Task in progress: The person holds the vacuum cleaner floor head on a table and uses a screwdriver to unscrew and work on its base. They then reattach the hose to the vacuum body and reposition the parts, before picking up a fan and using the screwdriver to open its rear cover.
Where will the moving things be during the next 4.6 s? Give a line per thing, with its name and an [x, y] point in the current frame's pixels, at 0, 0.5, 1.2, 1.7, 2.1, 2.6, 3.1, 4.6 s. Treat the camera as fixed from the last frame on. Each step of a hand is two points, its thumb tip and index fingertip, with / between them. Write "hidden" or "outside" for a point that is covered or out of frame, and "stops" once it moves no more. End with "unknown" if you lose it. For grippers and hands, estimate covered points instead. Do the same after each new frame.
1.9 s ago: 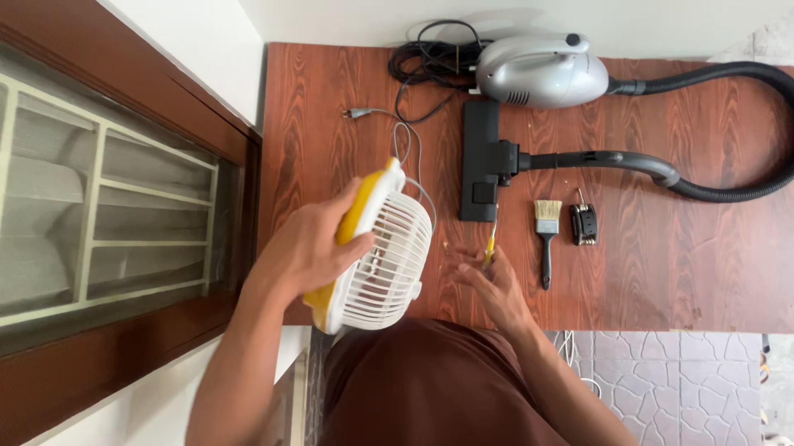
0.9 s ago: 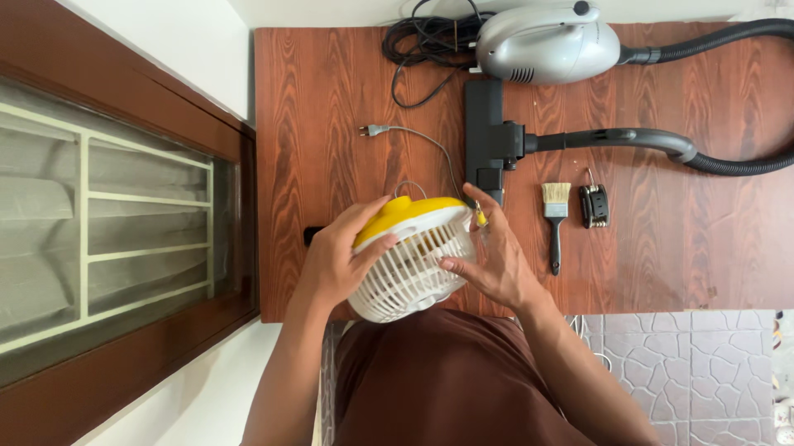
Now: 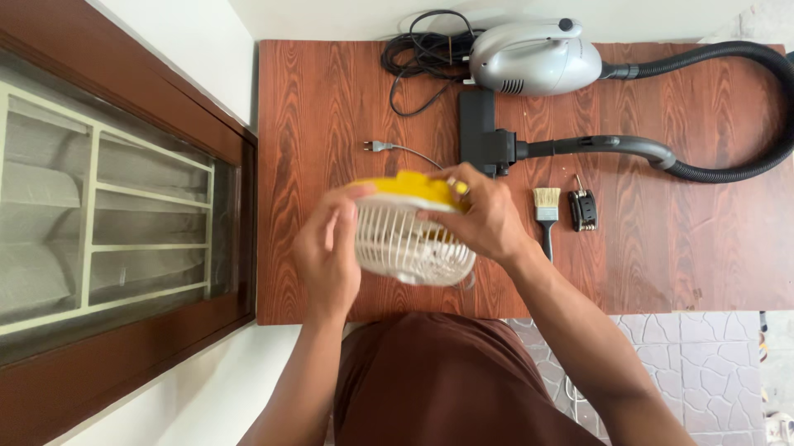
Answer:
white and yellow fan: [411, 230] [442, 180] [476, 205] [463, 222] [402, 236] [394, 239] [402, 236] [418, 233]
yellow-handled screwdriver: [460, 187] [574, 158] [601, 223] [568, 259] [483, 282] [480, 294] [462, 310] [461, 305]
left hand: [348, 205]/[371, 193] outside/[436, 406] [400, 260]/[379, 245] [372, 218]/[376, 216] [331, 197]/[330, 199] [339, 187]/[323, 169] [416, 318]/[411, 309] [439, 305]/[436, 299]
right hand: [424, 215]/[437, 177] [512, 163]/[533, 173] [564, 210]/[573, 227] [538, 241]/[543, 256] [447, 295]/[452, 292] [471, 302]/[475, 302] [471, 324]/[477, 316] [454, 305]/[463, 298]

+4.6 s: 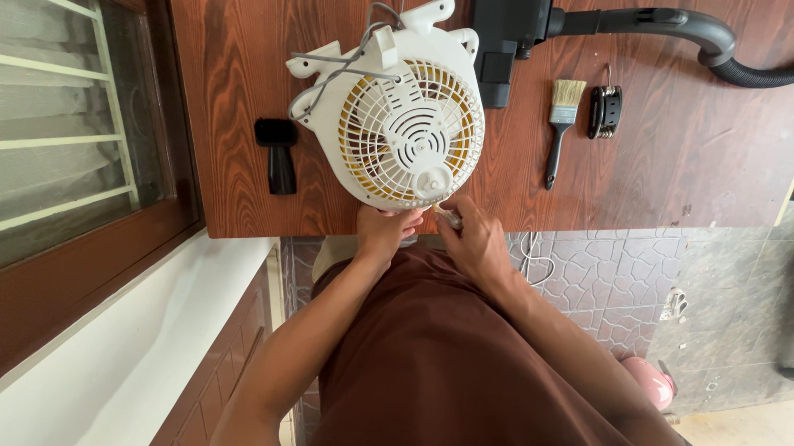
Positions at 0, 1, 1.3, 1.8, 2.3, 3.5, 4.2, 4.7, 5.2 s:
white and yellow fan: [399, 126] [401, 127] [400, 125] [398, 120] [397, 112] stops
yellow-handled screwdriver: [445, 214] [441, 213] [440, 212] [442, 205] [441, 198] [429, 199] stops
left hand: [418, 210]/[414, 203] [421, 210]/[416, 203] [420, 208]/[417, 201] [420, 205]/[414, 197] [418, 198]/[414, 191] stops
right hand: [437, 215]/[448, 207] [441, 218]/[446, 204] [442, 223]/[442, 198] [445, 210]/[446, 197] [445, 204]/[443, 194] [434, 214]/[429, 198] [442, 205]/[437, 190] stops

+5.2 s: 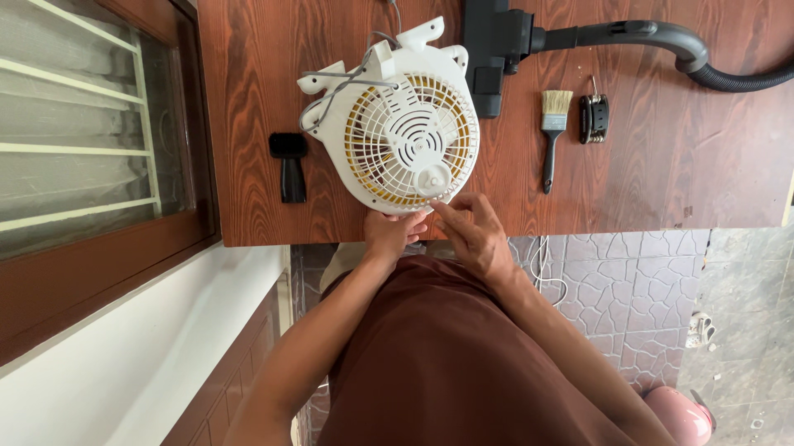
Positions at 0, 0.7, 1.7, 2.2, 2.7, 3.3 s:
right hand: [441, 224]/[436, 200] [448, 216]/[441, 200] [445, 226]/[446, 206] [455, 215]/[452, 199] [448, 219]/[448, 201] [447, 218]/[445, 202]

